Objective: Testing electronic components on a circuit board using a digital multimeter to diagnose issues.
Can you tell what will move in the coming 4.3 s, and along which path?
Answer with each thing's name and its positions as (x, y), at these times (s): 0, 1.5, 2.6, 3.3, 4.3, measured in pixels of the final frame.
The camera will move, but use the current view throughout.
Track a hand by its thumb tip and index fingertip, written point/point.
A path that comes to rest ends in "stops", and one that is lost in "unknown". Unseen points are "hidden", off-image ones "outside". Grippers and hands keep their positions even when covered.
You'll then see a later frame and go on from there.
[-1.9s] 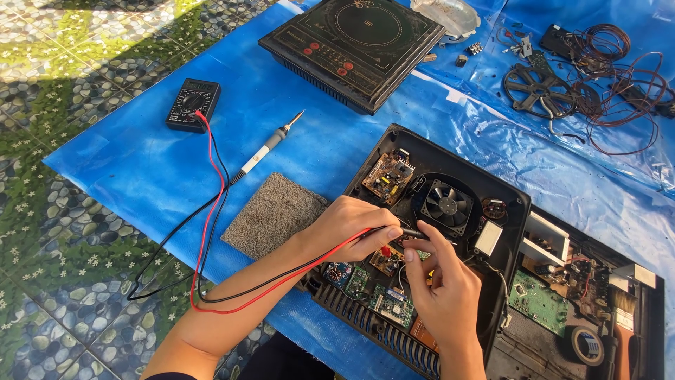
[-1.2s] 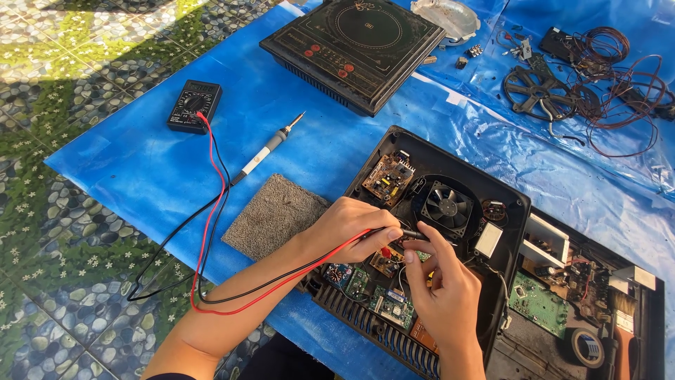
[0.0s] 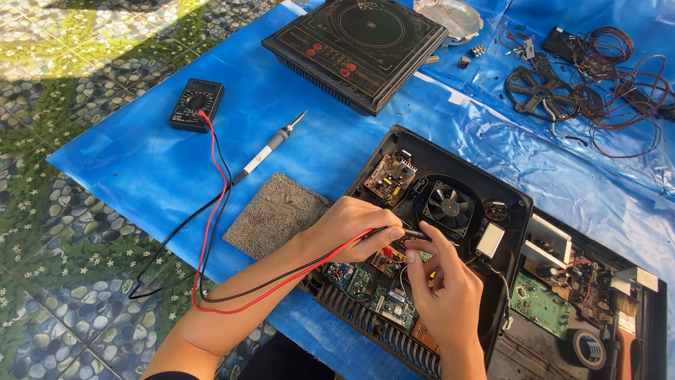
black multimeter probe: (420, 234) (422, 235) (445, 247) (418, 265) (409, 271)
left hand: (399, 234)/(398, 233) (402, 236)/(399, 235) (403, 239)/(398, 245) (408, 242)/(387, 254) (409, 235)/(392, 251)
right hand: (412, 255)/(425, 225) (414, 256)/(428, 226) (451, 251)/(446, 236) (415, 273)/(410, 266) (409, 273)/(412, 265)

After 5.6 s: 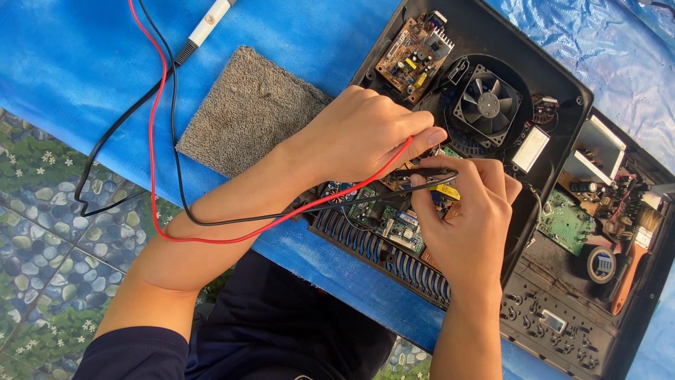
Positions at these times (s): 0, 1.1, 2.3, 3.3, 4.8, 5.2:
red multimeter probe: (407, 154) (378, 155) (376, 157) (377, 157) (374, 194) (376, 192)
black multimeter probe: (424, 172) (406, 171) (398, 175) (400, 176) (399, 211) (397, 208)
left hand: (438, 131)/(404, 148) (430, 95)/(389, 117) (429, 98)/(390, 121) (432, 102)/(392, 122) (435, 177)/(383, 179) (438, 171)/(383, 181)
right hand: (421, 175)/(425, 166) (411, 185)/(421, 167) (396, 186)/(399, 167) (396, 187)/(398, 168) (406, 223)/(406, 205) (402, 221)/(403, 205)

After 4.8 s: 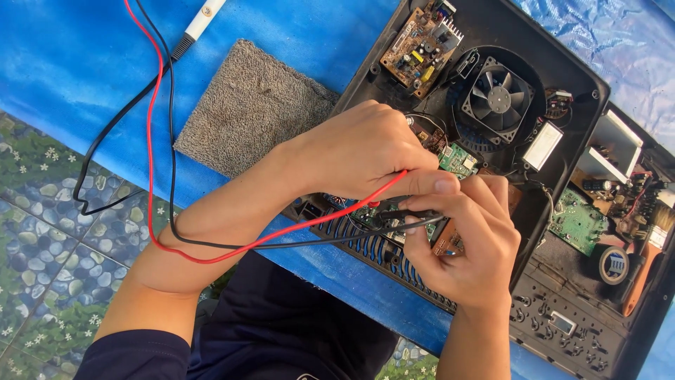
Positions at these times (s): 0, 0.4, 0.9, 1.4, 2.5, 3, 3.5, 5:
right hand: (412, 226)/(413, 208) (407, 224)/(409, 208) (407, 223)/(408, 207) (405, 224)/(408, 206) (404, 225)/(401, 207) (401, 224)/(400, 209) stops

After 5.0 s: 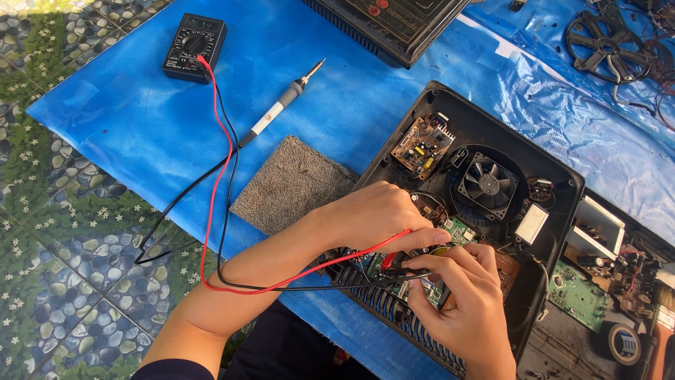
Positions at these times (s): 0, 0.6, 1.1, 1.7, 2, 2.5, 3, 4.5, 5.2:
red multimeter probe: (391, 255) (391, 258) (390, 257) (406, 260) (414, 263) (405, 263) (399, 265) (387, 258) (398, 264)
black multimeter probe: (407, 272) (407, 275) (408, 274) (451, 292) (448, 286) (436, 281) (431, 280) (418, 269) (419, 277)
left hand: (442, 236)/(399, 246) (442, 239)/(398, 248) (440, 237)/(398, 246) (434, 252)/(407, 248) (436, 253)/(415, 251) (434, 258)/(410, 252) (437, 259)/(401, 249) (436, 249)/(397, 242) (441, 262)/(407, 254)
right hand: (413, 286)/(412, 272) (413, 288)/(412, 274) (415, 289)/(410, 271) (451, 291)/(455, 283) (444, 283)/(449, 278) (440, 277)/(447, 271) (439, 278)/(445, 273) (430, 280)/(430, 263) (435, 282)/(440, 266)

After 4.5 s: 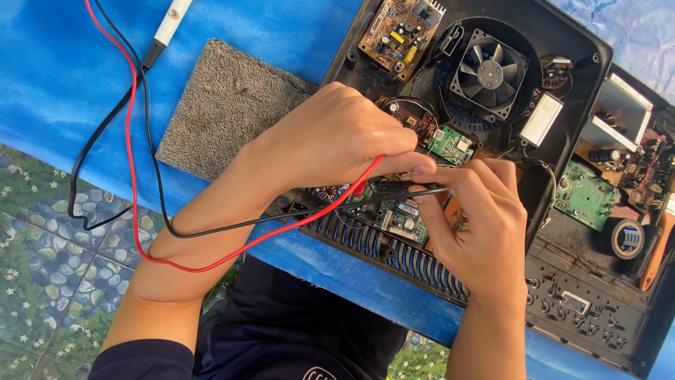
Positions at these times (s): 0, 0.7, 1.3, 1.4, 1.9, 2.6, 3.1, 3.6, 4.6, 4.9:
red multimeter probe: (361, 185) (375, 191) (374, 196) (373, 196) (373, 195) (373, 197) (370, 196) (370, 197) (385, 188) (384, 187)
black multimeter probe: (403, 187) (406, 195) (406, 196) (405, 196) (405, 195) (404, 196) (402, 194) (403, 195) (437, 185) (439, 181)
left hand: (426, 169)/(374, 159) (433, 184)/(388, 173) (432, 188)/(389, 172) (431, 188)/(389, 172) (428, 190)/(393, 174) (429, 193)/(395, 172) (428, 190)/(388, 172) (427, 189)/(386, 170) (425, 171)/(384, 166) (422, 172)/(383, 165)
right hand: (419, 196)/(419, 178) (425, 198)/(432, 180) (417, 191)/(429, 182) (418, 191)/(430, 181) (424, 197)/(430, 179) (415, 186)/(430, 178) (416, 189)/(429, 179) (416, 187)/(428, 180) (450, 184)/(457, 180) (443, 177)/(454, 175)

